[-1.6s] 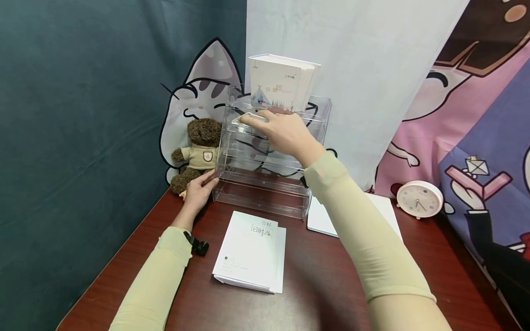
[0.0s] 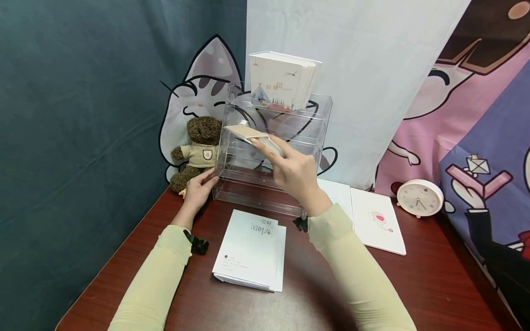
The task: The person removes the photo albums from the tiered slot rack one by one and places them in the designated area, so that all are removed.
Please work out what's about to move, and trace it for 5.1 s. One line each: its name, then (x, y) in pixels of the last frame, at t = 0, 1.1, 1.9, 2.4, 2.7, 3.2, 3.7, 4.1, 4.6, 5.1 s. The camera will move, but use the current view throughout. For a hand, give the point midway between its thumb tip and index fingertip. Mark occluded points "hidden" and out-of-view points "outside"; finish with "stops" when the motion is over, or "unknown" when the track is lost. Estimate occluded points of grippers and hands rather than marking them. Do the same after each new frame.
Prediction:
photo album with yellow armchair cover: (255, 140) (254, 160) (258, 173) (280, 178) (298, 186) (317, 205) (324, 226) (323, 239) (314, 250) (307, 254)
right hand: (267, 149) (267, 168) (274, 177) (303, 180) (318, 187) (335, 199) (337, 210) (331, 214) (316, 219) (309, 224)

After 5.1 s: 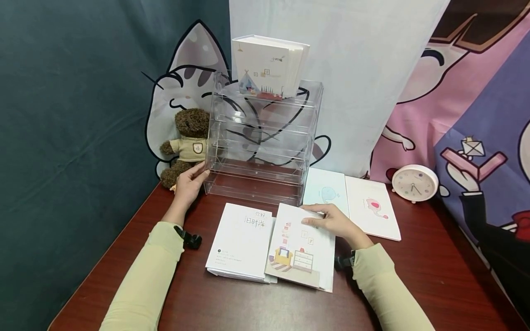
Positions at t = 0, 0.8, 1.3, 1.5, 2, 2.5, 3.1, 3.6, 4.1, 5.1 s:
photo album with yellow armchair cover: (301, 246) (294, 255) stops
right hand: (302, 216) (294, 223) (294, 224) (294, 224) (295, 224) (296, 220) (297, 204) (298, 201) (295, 179) (261, 54)

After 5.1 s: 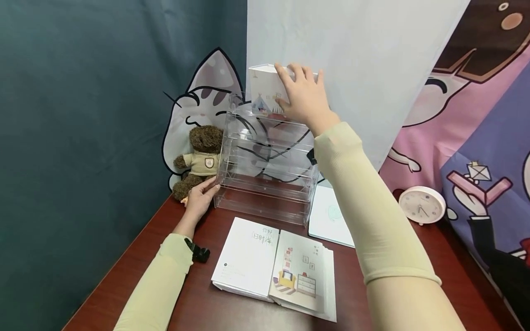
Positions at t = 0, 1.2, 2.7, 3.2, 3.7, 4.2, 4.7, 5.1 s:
photo album with blue tent cover: (280, 93) (279, 110) (291, 118) (300, 131) (318, 160) (352, 195) (366, 246) (367, 255)
right hand: (275, 79) (271, 108) (306, 123) (318, 137) (338, 158) (368, 183) (369, 216) (368, 225)

